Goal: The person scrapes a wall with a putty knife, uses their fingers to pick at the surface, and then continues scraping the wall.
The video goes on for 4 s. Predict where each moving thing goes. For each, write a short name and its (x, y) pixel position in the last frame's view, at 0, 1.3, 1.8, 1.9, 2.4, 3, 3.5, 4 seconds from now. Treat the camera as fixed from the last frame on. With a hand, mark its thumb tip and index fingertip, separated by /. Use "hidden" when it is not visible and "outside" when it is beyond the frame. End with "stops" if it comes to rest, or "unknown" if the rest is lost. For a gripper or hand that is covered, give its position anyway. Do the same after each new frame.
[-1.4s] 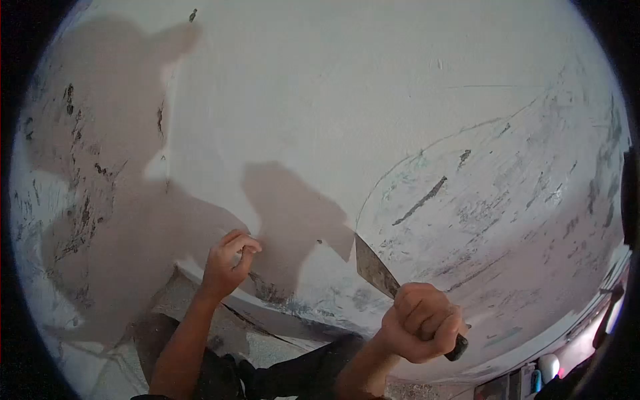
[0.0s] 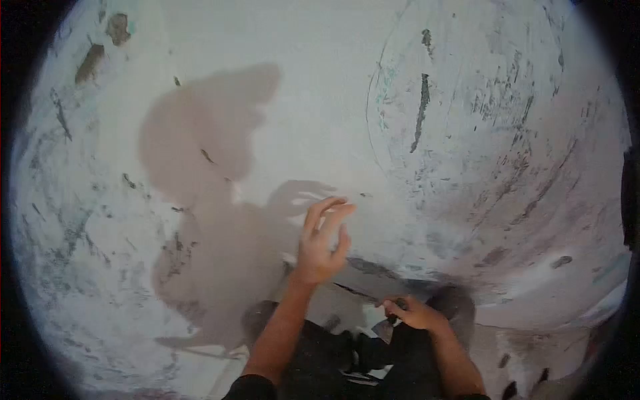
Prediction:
metal putty knife with black handle: (388, 324) (462, 298) (442, 254) (425, 237) (357, 354) (417, 331) (407, 333) (406, 334)
left hand: (342, 227)/(350, 205) (317, 281)/(324, 271) (314, 280)/(320, 273) (315, 280)/(321, 274) (316, 280)/(319, 275) (313, 286)/(317, 279) (310, 289)/(314, 283) (308, 289)/(316, 283)
right hand: (386, 304)/(382, 305) (499, 329)/(481, 337) (485, 303)/(469, 308) (470, 271)/(461, 289) (354, 353)/(356, 348) (424, 328)/(419, 332) (403, 318)/(399, 324) (412, 313)/(406, 313)

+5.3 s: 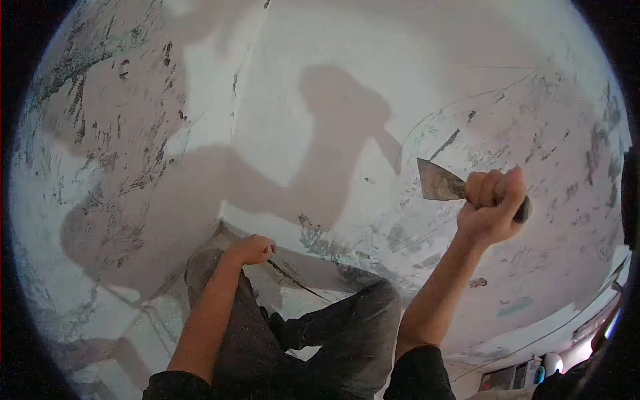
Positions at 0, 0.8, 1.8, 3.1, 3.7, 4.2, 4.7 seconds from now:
metal putty knife with black handle: (461, 189) (455, 189) (445, 190) (465, 191) (457, 187) (455, 193) (439, 192)
right hand: (512, 168)/(498, 206) (501, 172)/(489, 205) (494, 170)/(482, 201) (501, 174)/(483, 208) (482, 159)/(475, 196) (488, 173)/(481, 211) (477, 170)/(465, 199)

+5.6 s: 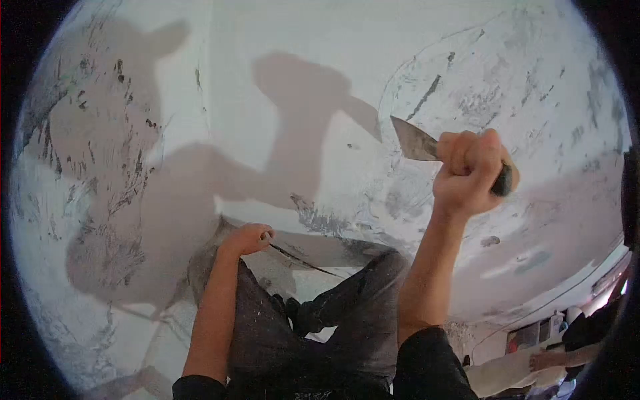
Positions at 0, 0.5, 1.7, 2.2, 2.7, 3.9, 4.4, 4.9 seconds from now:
metal putty knife with black handle: (438, 151) (402, 129) hidden (369, 165) (338, 313) (358, 288) (362, 270) (378, 269)
left hand: (267, 240)/(271, 235) (266, 240)/(270, 236) (267, 241)/(271, 236) (266, 241)/(271, 236) (267, 244)/(269, 240) (266, 251)/(265, 250) (268, 252)/(270, 245) (336, 193)/(350, 182)
right hand: (480, 123)/(462, 165) (488, 123)/(478, 171) (482, 123)/(473, 170) (390, 180)/(389, 192) (340, 301)/(346, 298) (366, 302)/(370, 280) (366, 294)/(371, 271) (380, 289)/(394, 265)

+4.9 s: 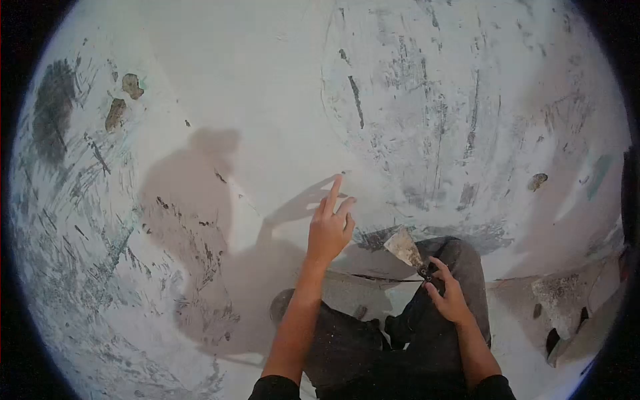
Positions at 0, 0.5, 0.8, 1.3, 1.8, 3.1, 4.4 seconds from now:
metal putty knife with black handle: (419, 266) (417, 269) (416, 270) (416, 271) (403, 271) (390, 274) (237, 273)
left hand: (347, 217)/(354, 203) (348, 213)/(355, 200) (350, 215)/(356, 202) (363, 211)/(362, 184) (373, 256)/(368, 244) (372, 270)/(370, 234) (294, 248)/(304, 237)
right hand: (428, 285)/(434, 257) (427, 289)/(433, 259) (426, 288)/(431, 259) (427, 287)/(430, 263) (416, 290)/(417, 267) (403, 293)/(402, 275) (227, 313)/(233, 304)

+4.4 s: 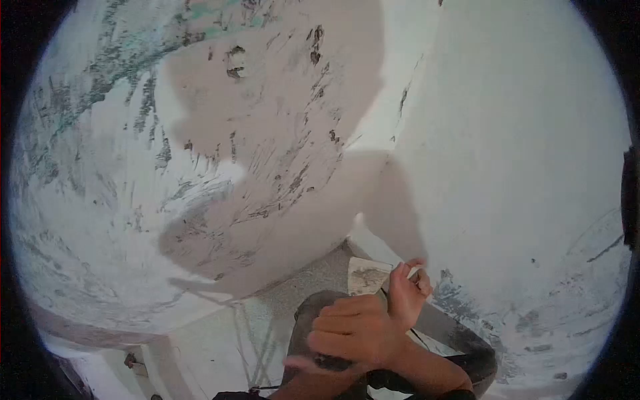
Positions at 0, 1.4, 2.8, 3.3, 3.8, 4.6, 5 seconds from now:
metal putty knife with black handle: (362, 296) (309, 249) (326, 203) (387, 278) (442, 292) (366, 198) (363, 196)
left hand: (405, 263)/(424, 261) (417, 267)/(425, 269) (417, 272)/(422, 271) (403, 262)/(413, 259) (424, 272)/(441, 265) (365, 183)/(367, 181) (365, 185)/(364, 178)
right hand: (299, 353)/(321, 344) (267, 324)/(292, 319) (276, 297)/(303, 284) (357, 326)/(368, 323) (453, 319)/(460, 306) (370, 228)/(379, 203) (367, 229)/(369, 209)

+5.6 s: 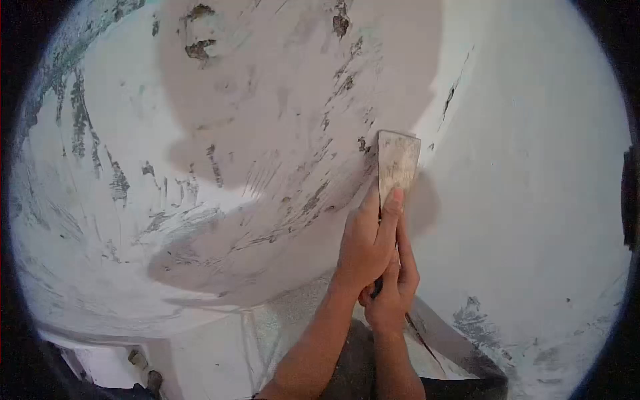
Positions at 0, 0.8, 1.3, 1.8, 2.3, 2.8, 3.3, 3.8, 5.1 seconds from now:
metal putty knife with black handle: (390, 202) (390, 211) (393, 214) (390, 215) (393, 208) (389, 212) (398, 213) (401, 209) (476, 397)
left hand: (394, 197)/(391, 188) (395, 198)/(390, 193) (400, 196)/(396, 204) (400, 203)/(393, 210) (400, 198)/(398, 202) (396, 200)/(389, 204) (404, 199)/(397, 197) (407, 194)/(395, 183) (479, 364)/(468, 365)
right hand: (391, 251)/(396, 222) (394, 254)/(396, 228) (400, 255)/(398, 228) (393, 259)/(392, 235) (397, 255)/(402, 225) (391, 259)/(393, 231) (398, 255)/(405, 229) (403, 246)/(400, 219) outside/(488, 397)

